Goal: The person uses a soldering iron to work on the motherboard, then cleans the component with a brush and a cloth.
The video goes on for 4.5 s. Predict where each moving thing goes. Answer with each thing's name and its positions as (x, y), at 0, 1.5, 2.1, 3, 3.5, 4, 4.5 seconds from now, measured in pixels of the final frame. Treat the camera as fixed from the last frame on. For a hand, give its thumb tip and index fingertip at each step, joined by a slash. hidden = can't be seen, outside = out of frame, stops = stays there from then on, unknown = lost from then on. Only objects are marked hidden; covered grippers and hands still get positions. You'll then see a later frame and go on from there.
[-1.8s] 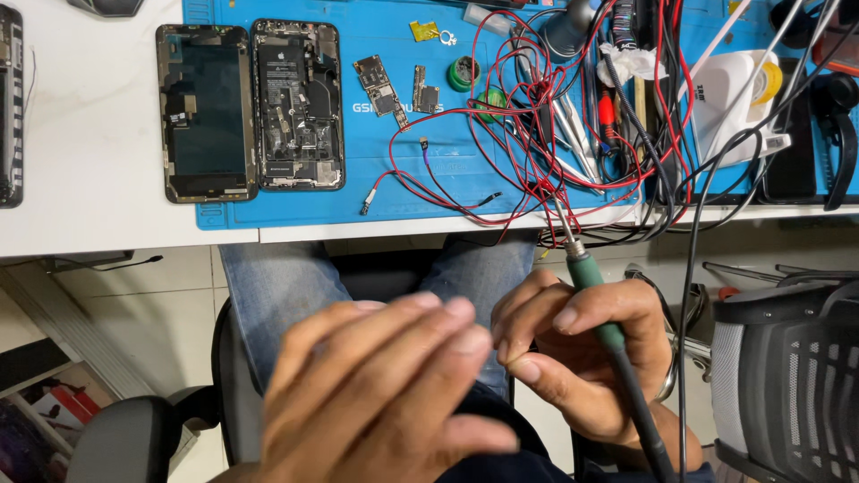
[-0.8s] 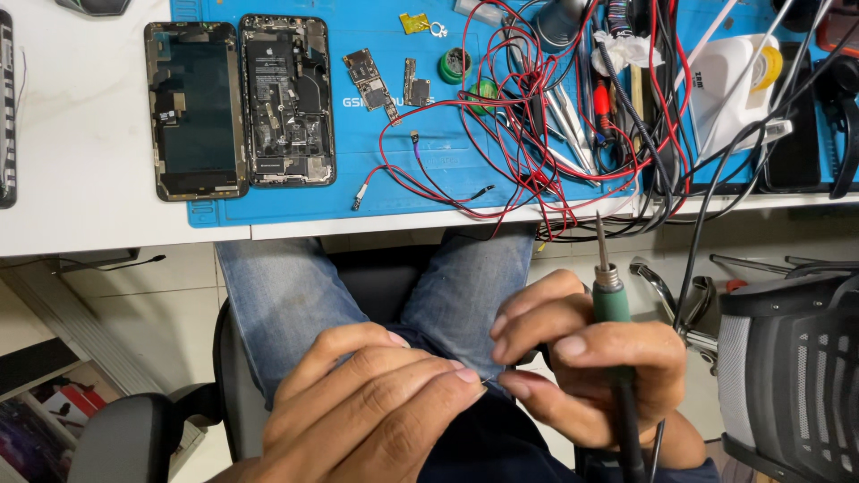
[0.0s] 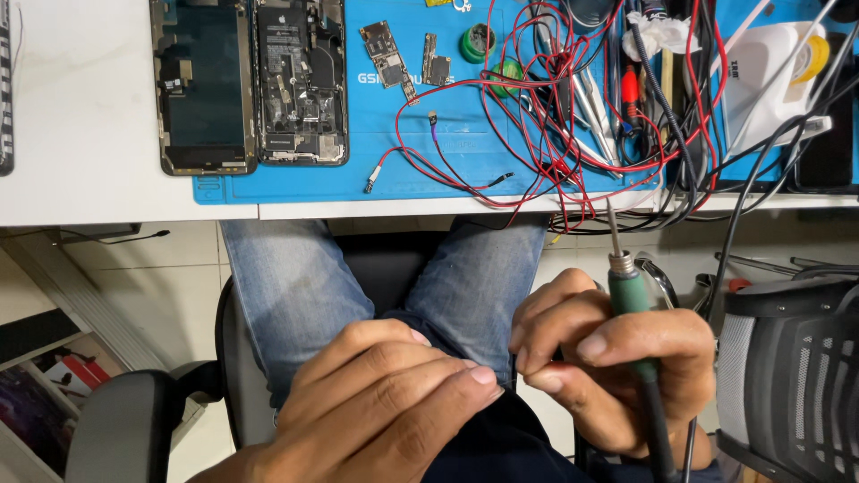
green-grip soldering iron: (642, 365) (567, 260) (576, 232) (606, 236) (698, 254) (654, 278) (661, 288)
thin solder wire: (510, 381) hidden (479, 263) (508, 266) (567, 280) (528, 279) (487, 266)
left hand: (451, 414)/(489, 394) (442, 281)/(443, 280) (390, 241)/(465, 271) (449, 278)/(436, 259) (427, 298)/(406, 282) (420, 329)/(387, 272) (419, 282)/(374, 256)
right hand: (550, 386)/(606, 365) (500, 284)/(537, 246) (515, 265)/(555, 234) (550, 261)/(596, 234) (639, 270)/(683, 243) (587, 288)/(644, 266) (585, 293)/(648, 274)

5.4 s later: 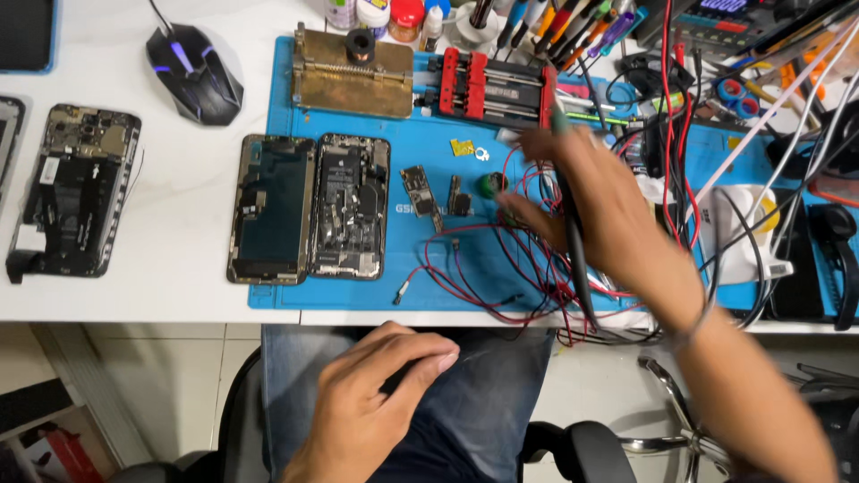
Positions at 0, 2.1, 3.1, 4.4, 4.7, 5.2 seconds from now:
green-grip soldering iron: (564, 168) hidden (759, 157) (748, 170) (745, 176) (744, 175)
red and black circuit board holder: (494, 90) (589, 55) (665, 167) stops
left hand: (448, 361)/(453, 357) (340, 198)/(336, 186) (477, 76)/(475, 79) (449, 86)/(455, 86) (462, 78)/(453, 88) (502, 43)/(498, 54)
right hand: (503, 211)/(528, 169) (605, 148)/(640, 26) (663, 244)/(720, 162) (659, 247)/(713, 167) stops

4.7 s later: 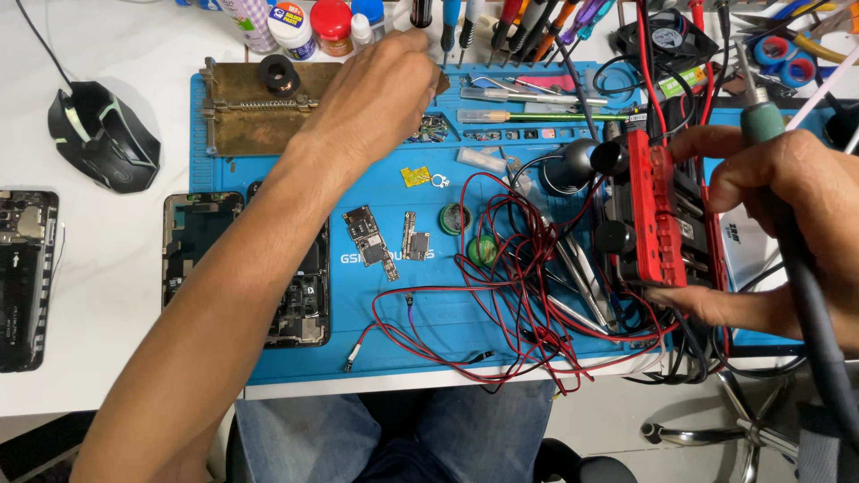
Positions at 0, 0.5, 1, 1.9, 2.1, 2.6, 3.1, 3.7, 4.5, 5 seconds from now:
green-grip soldering iron: (782, 215) (781, 216) (786, 223) (449, 102) (422, 87) (446, 91) outside outside outside outside
thin solder wire: hidden hidden (438, 52) (118, 180) hidden hidden hidden hidden outside outside
red and black circuit board holder: (655, 215) (657, 213) (661, 219) (363, 120) (366, 112) (401, 114) (382, 193) stops
left hand: (419, 88)/(410, 102) (449, 48)/(444, 64) (424, 46)/(426, 57) (69, 217)/(94, 194) outside (128, 428)/(147, 421) outside outside outside outside
right hand: (659, 306)/(728, 207) (658, 307)/(732, 209) (661, 310)/(737, 210) (419, 224)/(408, 92) (422, 189)/(406, 96) (446, 156)/(446, 119) outside outside outside outside

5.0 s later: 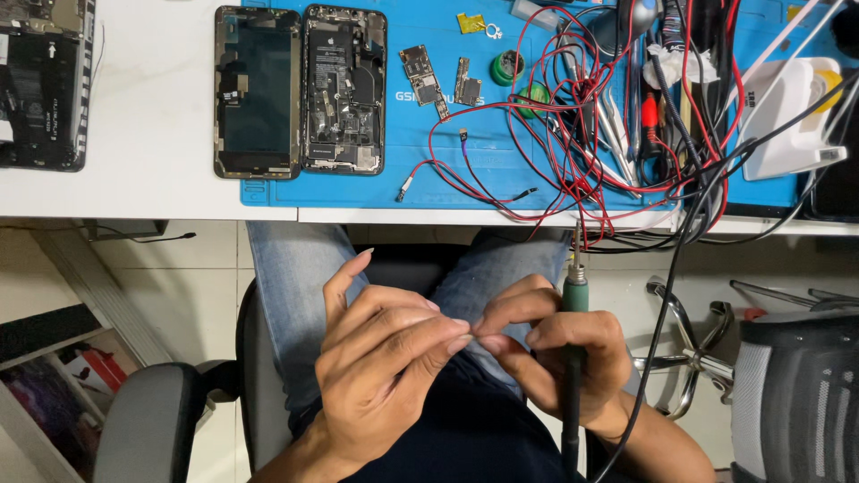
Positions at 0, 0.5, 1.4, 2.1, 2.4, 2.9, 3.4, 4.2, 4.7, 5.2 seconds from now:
green-grip soldering iron: (573, 345) (578, 319) (570, 291) (562, 299) (555, 296) (545, 281) (610, 248) outside outside outside
thin solder wire: (474, 334) (478, 321) (479, 301) (478, 319) hidden hidden hidden hidden hidden hidden
left hand: (464, 338)/(464, 335) (491, 364)/(461, 304) (460, 304)/(463, 312) (446, 326)/(464, 326) (446, 330)/(471, 319) (450, 322)/(473, 314) (420, 259)/(421, 260) (367, 111)/(369, 105) outside outside
right hand: (497, 346)/(548, 351) (506, 331)/(556, 326) (500, 306)/(549, 297) (497, 323)/(528, 309) (497, 309)/(524, 301) (494, 292)/(514, 288) (581, 252)/(561, 204) outside outside outside

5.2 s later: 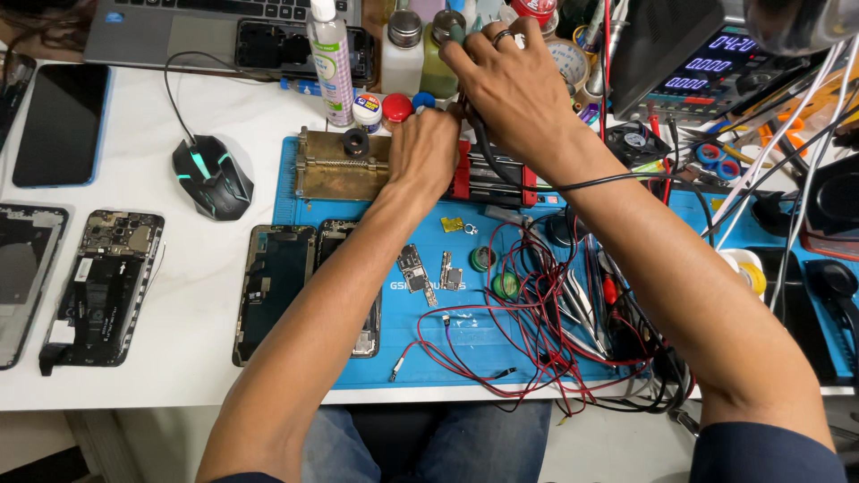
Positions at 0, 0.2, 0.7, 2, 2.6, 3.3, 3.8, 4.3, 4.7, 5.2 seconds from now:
green-grip soldering iron: (467, 83) (466, 80) (455, 86) (455, 82) (511, 167) (495, 171) (510, 165) (511, 405) (471, 395) (464, 396)
left hand: (434, 146)/(442, 158) (440, 142)/(447, 145) (436, 148)/(444, 147) (434, 156)/(434, 164) (428, 155)/(427, 163) (426, 157)/(426, 163) (425, 157)/(423, 162) (367, 381)/(359, 388) (370, 377)/(360, 383) (363, 374)/(359, 382)
right hand: (491, 90)/(455, 57) (485, 88)/(458, 60) (468, 100)/(447, 73) (469, 87)/(445, 65) (477, 164)/(477, 147) (463, 165)/(463, 147) (483, 161)/(474, 162) (482, 416)/(475, 376) (444, 393)/(444, 378) (440, 395)/(443, 379)

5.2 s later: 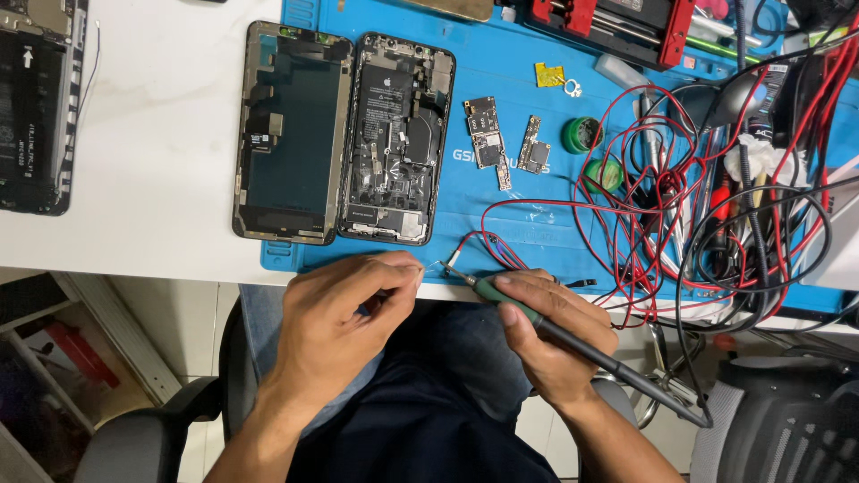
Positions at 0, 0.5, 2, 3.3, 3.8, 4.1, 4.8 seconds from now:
green-grip soldering iron: (534, 318) (528, 319) (568, 376) (566, 319) (568, 343) (551, 342) (550, 344)
thin solder wire: (431, 267) (432, 268) hidden hidden (485, 278) stops
left hand: (413, 278)/(409, 290) (415, 279)/(409, 290) (395, 283)/(393, 284) (478, 329)/(482, 334) (480, 290)/(472, 285) stops
right hand: (504, 313)/(505, 292) (500, 315)/(500, 292) (560, 380)/(541, 334) (527, 318)/(536, 268) (551, 337)/(544, 306) (530, 341)/(531, 308) (529, 342)/(530, 308)

